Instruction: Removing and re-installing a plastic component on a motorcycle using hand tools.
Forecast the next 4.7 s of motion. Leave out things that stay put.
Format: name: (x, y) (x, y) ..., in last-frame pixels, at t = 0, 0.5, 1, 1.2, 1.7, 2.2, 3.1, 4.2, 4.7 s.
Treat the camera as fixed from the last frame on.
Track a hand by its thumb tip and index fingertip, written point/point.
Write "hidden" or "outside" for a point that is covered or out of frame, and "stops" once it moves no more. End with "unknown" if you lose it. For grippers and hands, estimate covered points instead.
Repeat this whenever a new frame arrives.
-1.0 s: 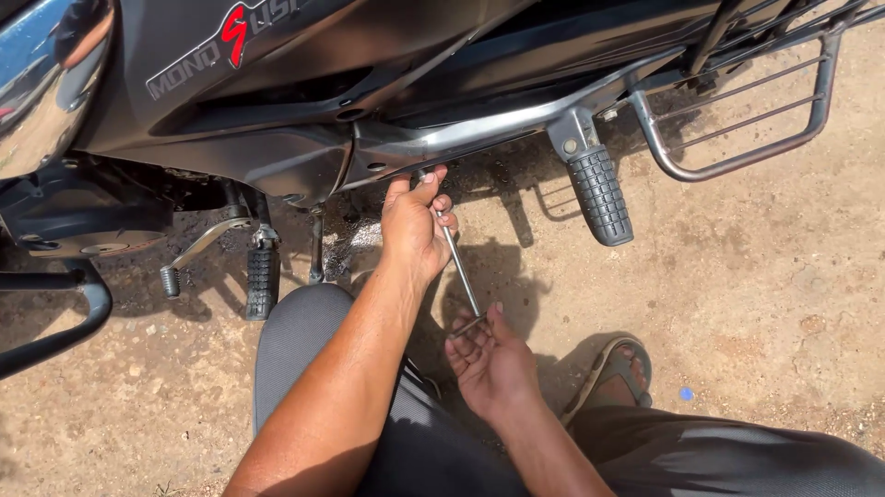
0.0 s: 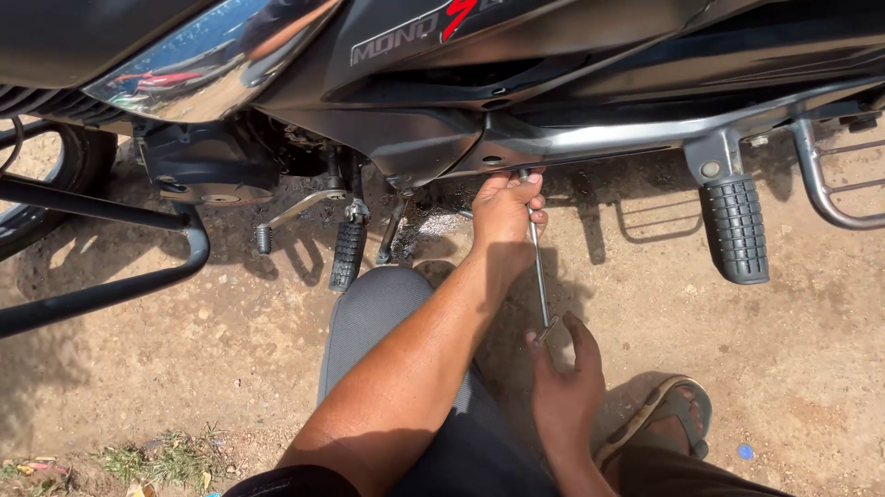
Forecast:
metal T-handle socket wrench: (539, 269) (541, 264) (549, 261) (549, 266) (548, 262) (546, 268) (544, 266) (551, 234) (564, 242)
left hand: (539, 175)/(531, 164) (545, 169)/(536, 170) (547, 166)/(540, 170) (547, 168)/(540, 170) (545, 166)/(540, 172) (549, 163)/(544, 167) (552, 161)/(551, 165) (544, 163)/(543, 155) (554, 174)/(548, 164)
right hand: (545, 330)/(558, 325) (560, 326)/(552, 327) (574, 317)/(551, 331) (553, 325)/(570, 319) (564, 323)/(551, 324) (567, 319)/(541, 319) (549, 320)/(527, 317) (554, 283)/(540, 263) (575, 284)/(564, 276)

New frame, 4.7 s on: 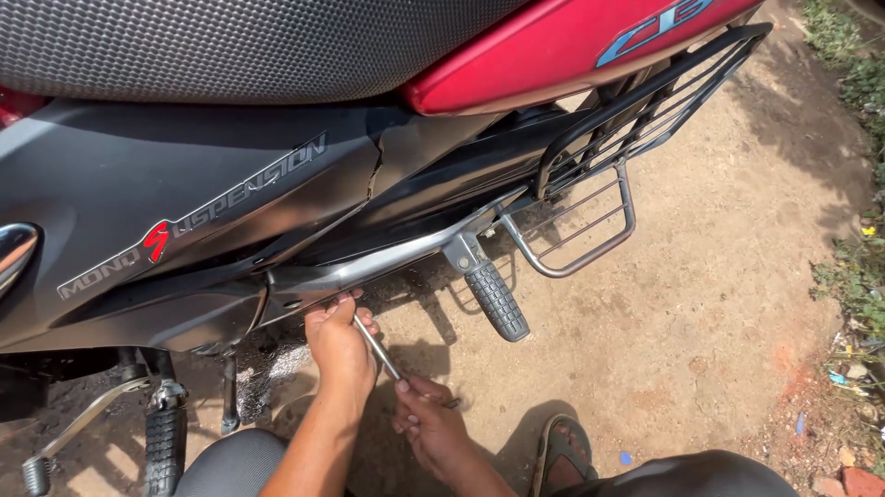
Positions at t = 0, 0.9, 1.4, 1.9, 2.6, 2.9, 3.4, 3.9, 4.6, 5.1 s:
metal T-handle socket wrench: (380, 352) (565, 269) (576, 270) (572, 268) (577, 271) (578, 267) (583, 272) stops
left hand: (350, 297)/(344, 290) (531, 209)/(537, 205) (562, 239)/(558, 222) (568, 231)/(558, 212) (563, 222)/(553, 208) (564, 222)/(555, 208) (567, 224)/(554, 209) (569, 230)/(565, 222) (565, 222)/(558, 213) (566, 218)/(560, 212)
right hand: (403, 387)/(394, 382) (575, 296)/(576, 280) (605, 281)/(595, 276) (617, 308)/(606, 313) (621, 312)/(622, 314) (625, 304)/(622, 310) (633, 303)/(614, 307) (640, 307)/(629, 301) (611, 311)/(605, 317) (629, 312)/(605, 323)

